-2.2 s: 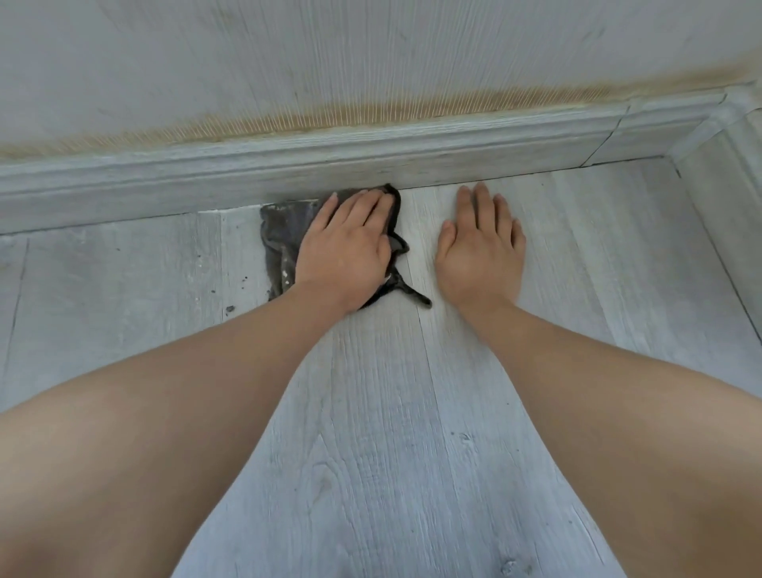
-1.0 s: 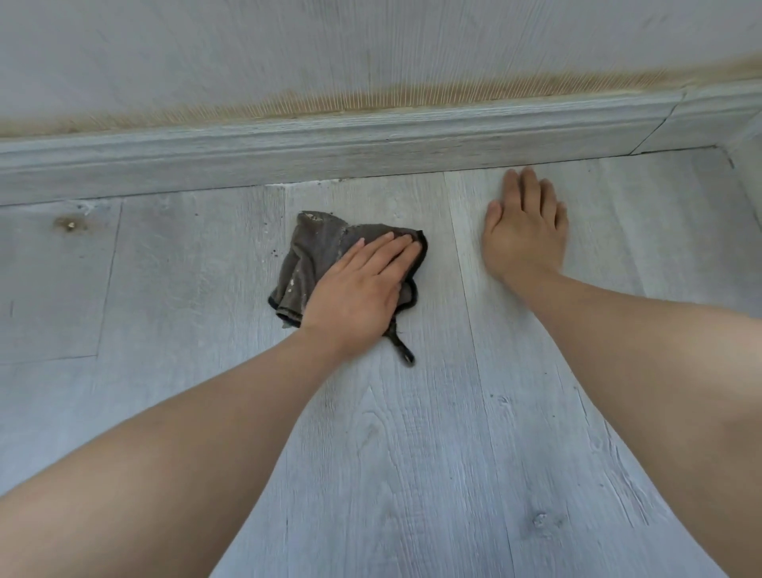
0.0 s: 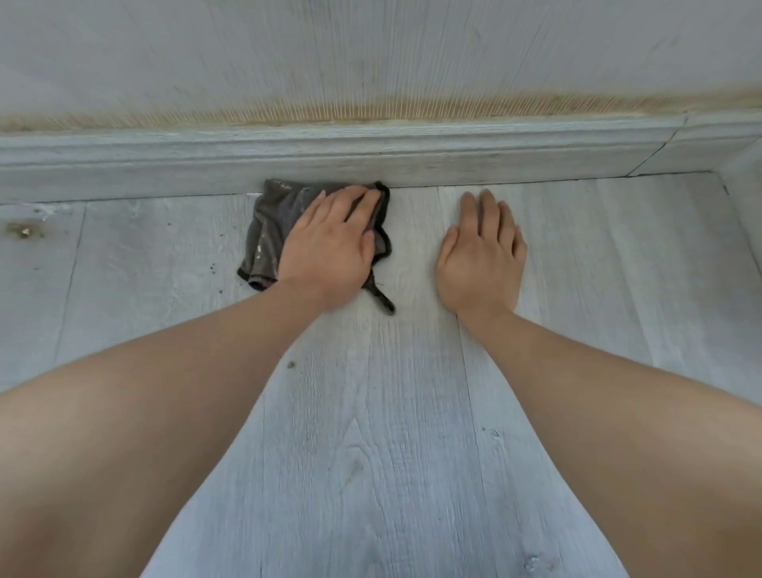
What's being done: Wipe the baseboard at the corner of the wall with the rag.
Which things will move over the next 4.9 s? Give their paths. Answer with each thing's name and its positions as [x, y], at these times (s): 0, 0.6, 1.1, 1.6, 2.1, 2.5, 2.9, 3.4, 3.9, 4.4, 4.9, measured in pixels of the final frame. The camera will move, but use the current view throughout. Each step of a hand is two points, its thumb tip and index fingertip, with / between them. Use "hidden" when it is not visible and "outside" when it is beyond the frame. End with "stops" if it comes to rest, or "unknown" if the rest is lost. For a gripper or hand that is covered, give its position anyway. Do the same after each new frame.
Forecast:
gray rag with black trim: [310, 235] [299, 233] [280, 236] [216, 253] [201, 245] [242, 241] [191, 248] [272, 238] [261, 212] [343, 302] [354, 285]
left hand: [367, 223]/[369, 184] [358, 223]/[364, 183] [340, 225]/[350, 184] [278, 227]/[277, 186] [258, 225]/[261, 189] [299, 225]/[308, 186] [228, 215]/[244, 186] [265, 176]/[278, 145] [181, 168]/[194, 133] [332, 236]/[357, 249] [384, 293]/[383, 245]
right hand: [457, 228]/[473, 193] [456, 226]/[472, 190] [401, 224]/[421, 186] [399, 225]/[420, 188] [401, 224]/[420, 187] [400, 225]/[419, 189] [400, 224]/[419, 188] [374, 229]/[382, 201] [315, 241]/[321, 217] [383, 306]/[350, 251] [430, 263]/[416, 231]

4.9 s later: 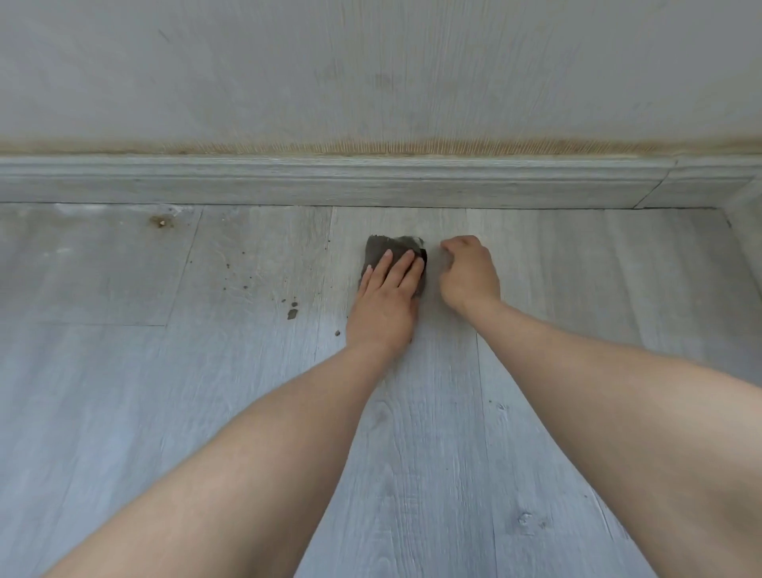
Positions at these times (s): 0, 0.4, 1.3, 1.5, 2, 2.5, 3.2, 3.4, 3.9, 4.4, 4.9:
gray rag with black trim: [392, 277] [291, 287] [320, 242] [351, 259] [352, 239] [275, 237] [262, 236] [298, 236] [282, 236] [262, 237] [322, 328]
left hand: [415, 284]/[418, 247] [310, 294]/[308, 258] [340, 245]/[336, 214] [382, 255]/[377, 226] [377, 235]/[377, 205] [298, 226]/[299, 205] [276, 219]/[282, 203] [316, 223]/[324, 207] [299, 218]/[303, 208] [278, 218]/[281, 202] [342, 318]/[354, 303]
right hand: [454, 266]/[445, 242] [407, 271]/[413, 238] [406, 270]/[412, 235] [405, 271]/[412, 235] [388, 234]/[396, 207] [386, 238]/[397, 209] [386, 239]/[396, 210] [386, 239]/[396, 210] [387, 240]/[397, 210] [387, 241]/[397, 211] [385, 250]/[392, 219]

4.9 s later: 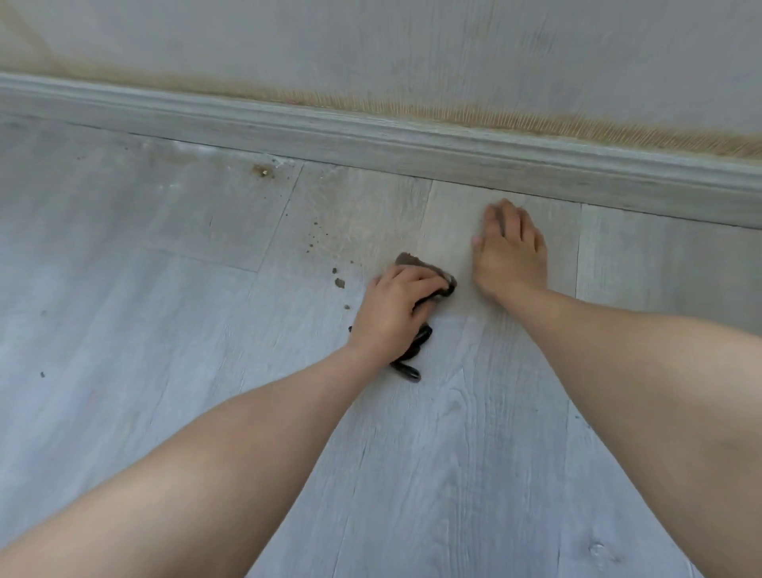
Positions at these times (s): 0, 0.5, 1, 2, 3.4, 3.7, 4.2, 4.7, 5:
gray rag with black trim: [407, 304] [352, 238] [340, 206] [399, 289] [331, 208] [335, 202] stops
left hand: [430, 297]/[444, 284] [367, 238]/[380, 221] [357, 204]/[371, 188] [412, 290]/[435, 276] [351, 201]/[362, 174] [349, 209]/[367, 173] [352, 195]/[363, 179] [351, 197]/[366, 174] [351, 194]/[366, 171]
right hand: [484, 234]/[496, 203] [447, 224]/[464, 196] [447, 228]/[465, 198] [473, 248]/[486, 218] [382, 209]/[392, 189] [383, 210]/[391, 188] [380, 204]/[388, 174] [372, 203]/[393, 178] [372, 199]/[389, 172]

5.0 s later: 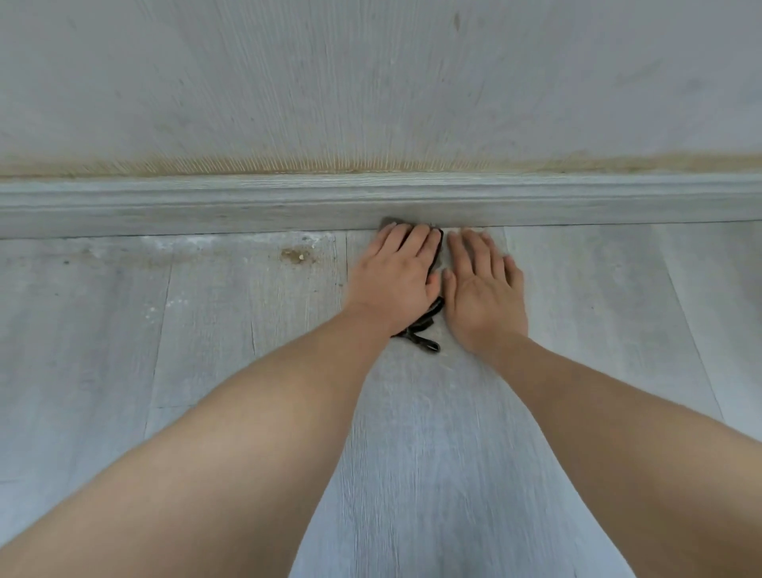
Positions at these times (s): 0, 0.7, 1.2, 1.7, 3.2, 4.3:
gray rag with black trim: [402, 272] [389, 270] [398, 275] [321, 272] [412, 278] [301, 272]
left hand: [434, 268]/[426, 232] [411, 256]/[421, 235] [424, 245]/[419, 235] [341, 249]/[331, 235] [436, 257]/[429, 241] [319, 262]/[320, 238]
right hand: [452, 267]/[457, 230] [454, 269]/[459, 231] [453, 270]/[459, 230] [454, 269]/[460, 231] [454, 269]/[463, 233] [472, 281]/[473, 240]

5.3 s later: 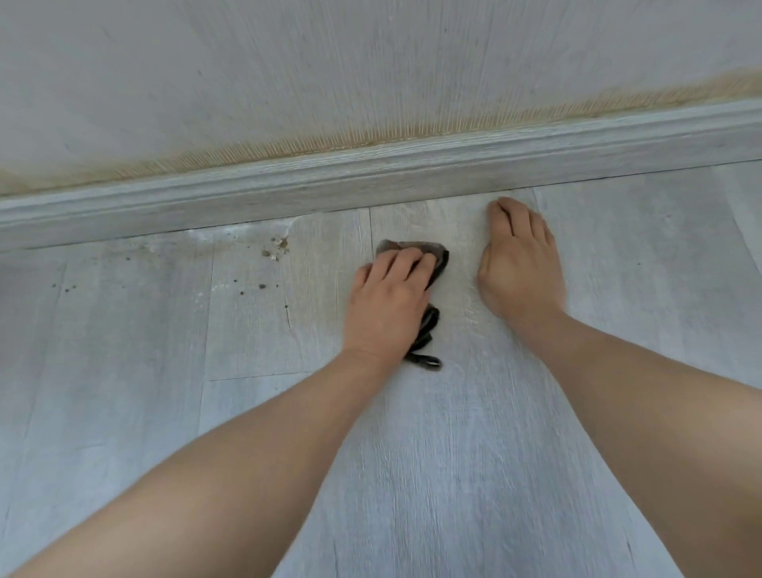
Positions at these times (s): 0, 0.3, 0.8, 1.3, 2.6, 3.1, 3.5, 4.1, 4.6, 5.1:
gray rag with black trim: [402, 293] [312, 276] [349, 251] [288, 259] [300, 263] [318, 257] [273, 265] [240, 267] [209, 271] [215, 274]
left hand: [418, 286]/[422, 262] [323, 267]/[325, 239] [370, 233]/[371, 202] [306, 244]/[303, 219] [311, 252]/[318, 223] [336, 246]/[339, 219] [283, 244]/[281, 230] [250, 244]/[257, 222] [220, 255]/[225, 229] [227, 255]/[230, 232]
right hand: [498, 245]/[499, 206] [499, 243]/[498, 206] [500, 243]/[501, 204] [400, 246]/[405, 216] [398, 245]/[401, 216] [401, 244]/[403, 216] [399, 241]/[402, 208] [399, 241]/[404, 209] [397, 242]/[403, 210] [299, 250]/[284, 226]

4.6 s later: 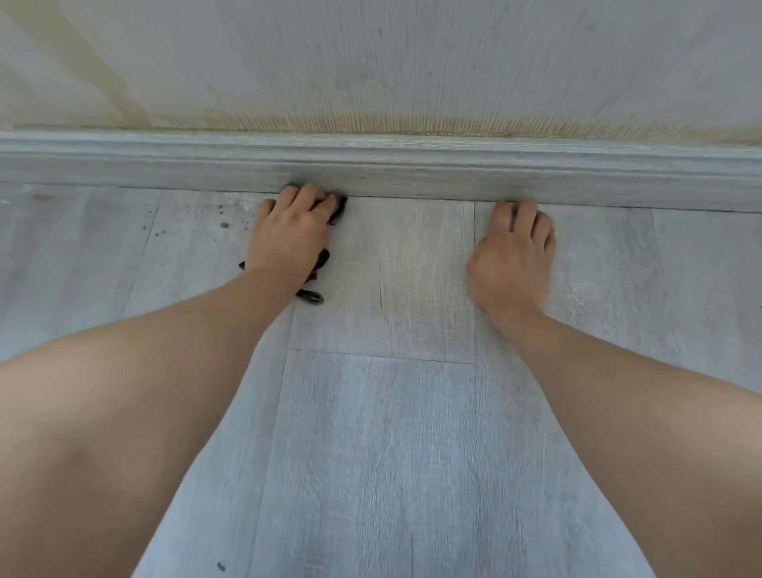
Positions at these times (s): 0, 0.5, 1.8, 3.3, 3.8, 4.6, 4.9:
gray rag with black trim: [299, 240] [304, 243] [260, 242] [252, 243] [253, 241] [296, 242] [266, 237]
left hand: [312, 224]/[321, 199] [319, 226]/[327, 203] [278, 217]/[286, 199] [255, 226]/[265, 179] [261, 219]/[268, 186] [300, 213]/[320, 185] [272, 218]/[281, 198]
right hand: [498, 242]/[507, 210] [395, 233]/[381, 207] [389, 233]/[380, 207] [389, 234]/[381, 210] [392, 238]/[377, 196] [379, 244]/[382, 200] [382, 248]/[380, 196]

